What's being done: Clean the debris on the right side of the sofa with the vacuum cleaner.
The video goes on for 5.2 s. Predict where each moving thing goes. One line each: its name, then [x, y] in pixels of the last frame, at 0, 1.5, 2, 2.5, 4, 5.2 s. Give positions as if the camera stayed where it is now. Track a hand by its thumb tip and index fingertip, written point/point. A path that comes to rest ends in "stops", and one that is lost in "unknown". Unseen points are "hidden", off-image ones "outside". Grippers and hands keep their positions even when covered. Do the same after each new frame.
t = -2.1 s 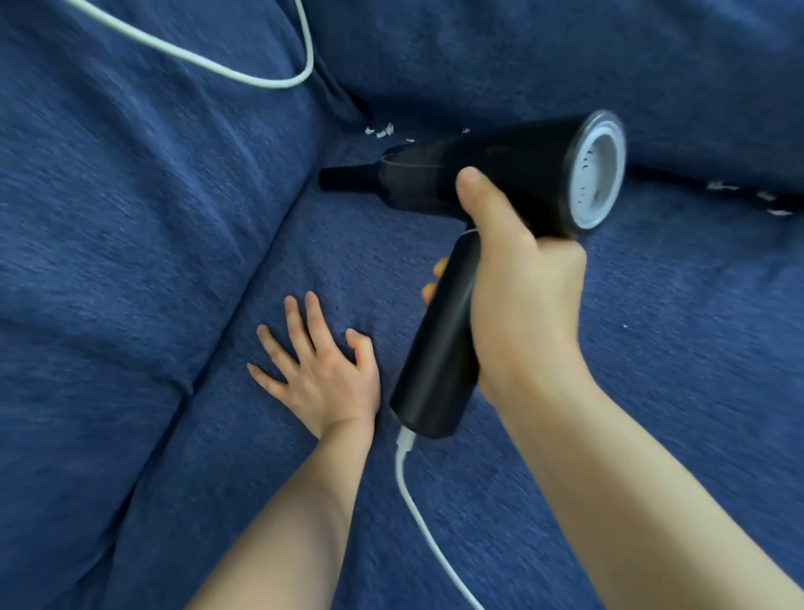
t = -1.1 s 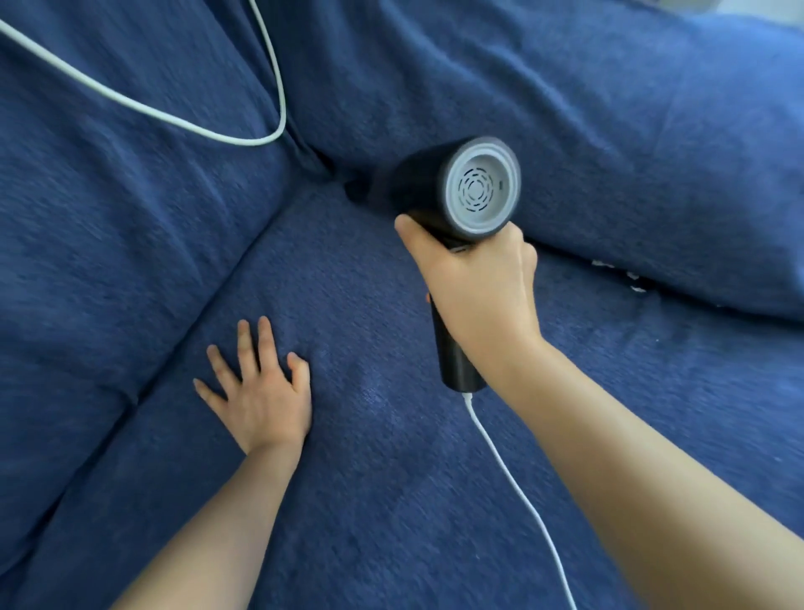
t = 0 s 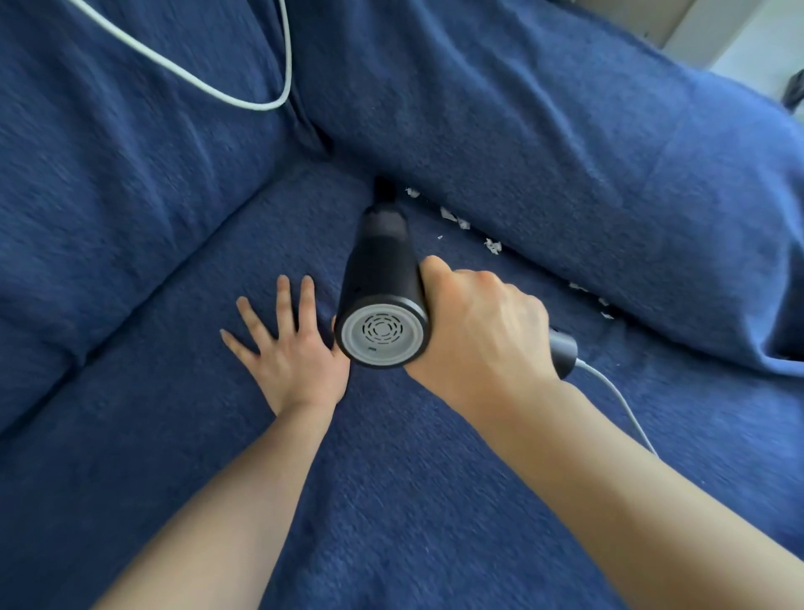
black handheld vacuum cleaner: [382, 279] [444, 372] [479, 363] [495, 333] [590, 410] [712, 559]
right hand: [406, 310]/[434, 301] [460, 425]/[518, 426] [490, 416]/[548, 413] [513, 384]/[565, 380] [612, 458]/[673, 457] [735, 609]/outside

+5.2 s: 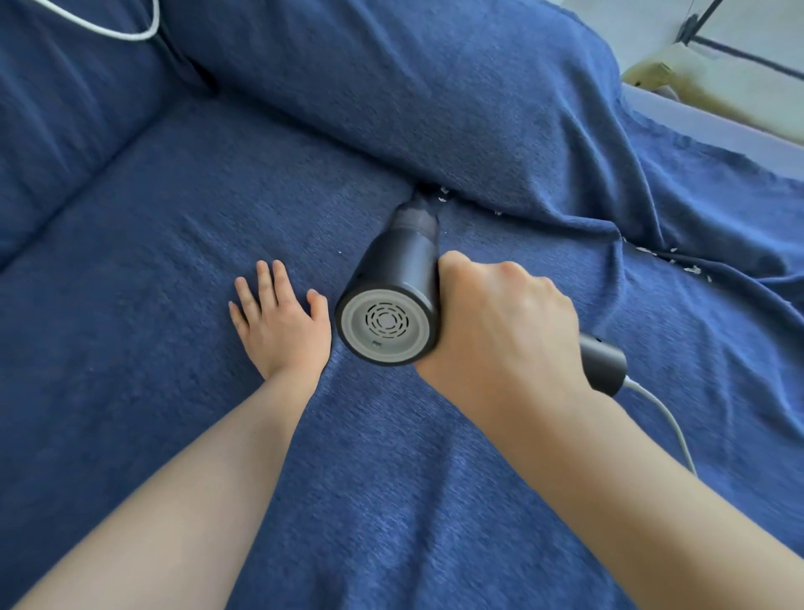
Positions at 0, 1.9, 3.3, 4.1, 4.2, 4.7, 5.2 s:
black handheld vacuum cleaner: [396, 270] [432, 376] [621, 346] outside outside outside outside
left hand: [310, 298]/[269, 259] [328, 315]/[292, 290] [360, 321]/[326, 292] [581, 335]/[532, 293] [574, 336]/[529, 294] [559, 335]/[524, 290] [563, 335]/[526, 292]
right hand: [427, 313]/[454, 296] [435, 436]/[497, 423] [630, 393]/[689, 394] outside outside outside outside

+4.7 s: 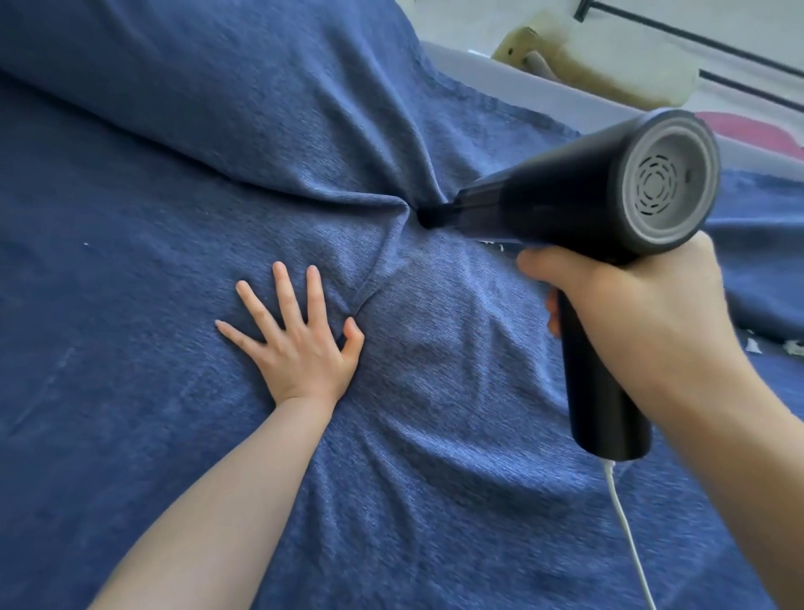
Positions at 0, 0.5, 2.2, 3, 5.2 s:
black handheld vacuum cleaner: [584, 201] [599, 236] [562, 371] hidden hidden
right hand: [527, 259]/[556, 271] [559, 297]/[592, 271] [570, 422]/[639, 421] unknown

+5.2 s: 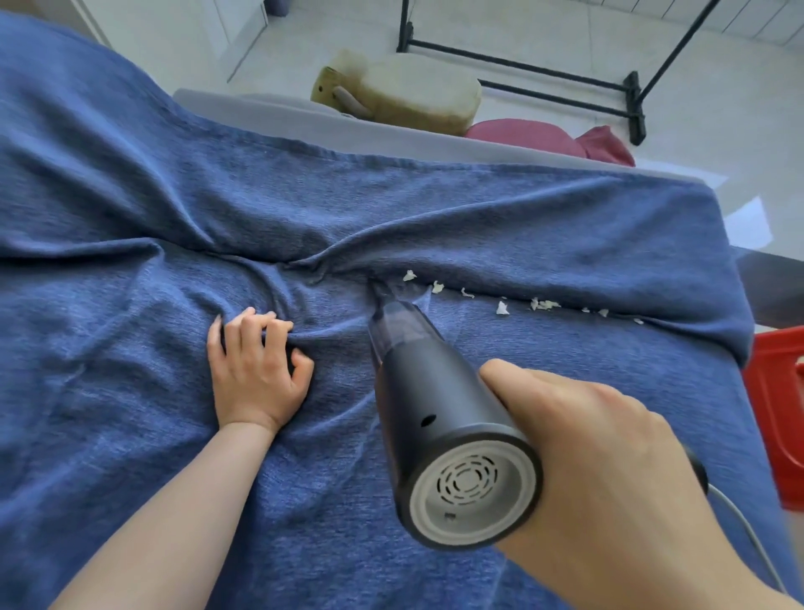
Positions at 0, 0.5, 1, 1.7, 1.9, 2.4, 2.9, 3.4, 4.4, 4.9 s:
black handheld vacuum cleaner: hidden [484, 419] [524, 437] [544, 440] [557, 441] [568, 440] [611, 421] [659, 447] [738, 446] [733, 452]
left hand: [290, 347]/[279, 330] [293, 349]/[281, 323] [299, 361]/[286, 319] [401, 370]/[362, 323] [431, 405]/[400, 337] [433, 404]/[399, 340] [422, 405]/[398, 344] [427, 403]/[393, 355] [422, 401]/[391, 352] [416, 399]/[389, 350]

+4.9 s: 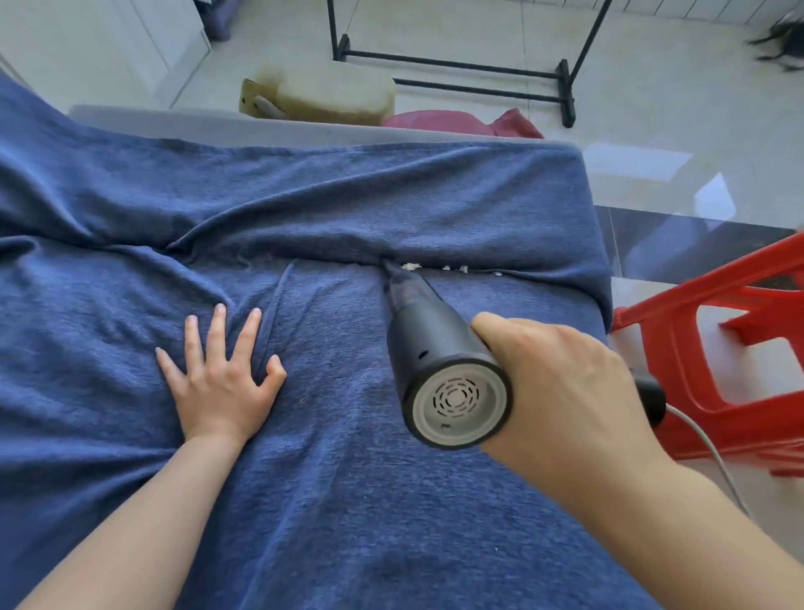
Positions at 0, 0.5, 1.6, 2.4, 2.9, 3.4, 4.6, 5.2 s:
black handheld vacuum cleaner: [433, 343] [460, 366] [558, 267] [654, 295] [687, 337] [660, 336] [696, 326] [713, 341]
left hand: [274, 359]/[253, 318] [280, 351]/[253, 310] [384, 358]/[359, 319] [384, 361]/[360, 320] [385, 360]/[359, 320] [380, 373]/[363, 330] [371, 389]/[367, 346] [437, 342]/[420, 296]
right hand: [453, 387]/[496, 375] [473, 400]/[513, 380] [539, 319]/[557, 324] [583, 338]/[594, 348] [606, 353]/[623, 362] [606, 340]/[613, 346] [634, 319]/[641, 328] [649, 334]/[646, 341]

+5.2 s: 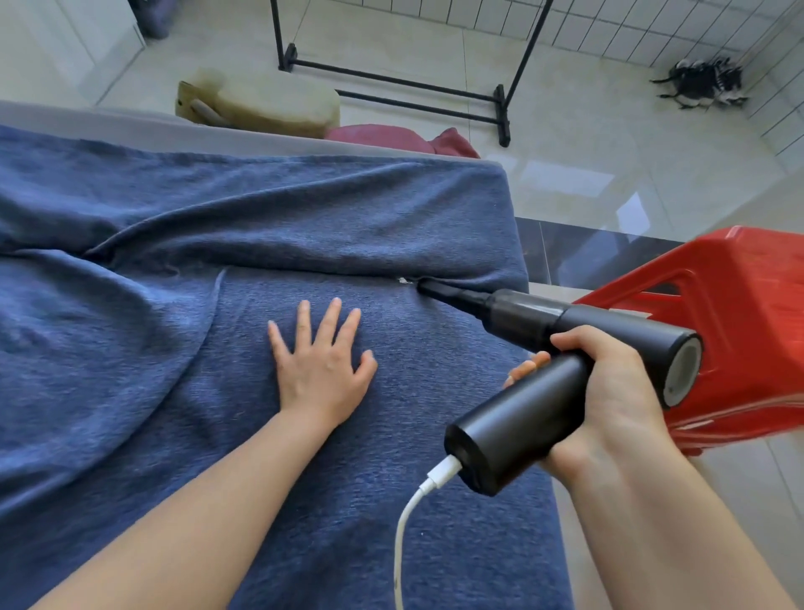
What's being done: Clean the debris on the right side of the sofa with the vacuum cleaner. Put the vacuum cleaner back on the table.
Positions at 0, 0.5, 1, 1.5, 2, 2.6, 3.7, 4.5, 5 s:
black handheld vacuum cleaner: [580, 337] [552, 314] [601, 325] [581, 319] [566, 322] [588, 346] [538, 351] [525, 392] [775, 536]
left hand: [369, 346]/[354, 303] [400, 360]/[385, 320] [401, 364]/[387, 322] [399, 377]/[386, 339] [400, 374]/[387, 333] [393, 410]/[389, 358] [447, 350]/[427, 312] [443, 366]/[426, 318] [407, 439]/[409, 376]
right hand: [533, 333]/[533, 339] [503, 315]/[504, 323] [542, 326]/[548, 334] [521, 317]/[529, 322] [512, 325]/[518, 330] [526, 363]/[535, 371] [581, 409]/[588, 369] [554, 445]/[573, 419] [717, 606]/[727, 591]

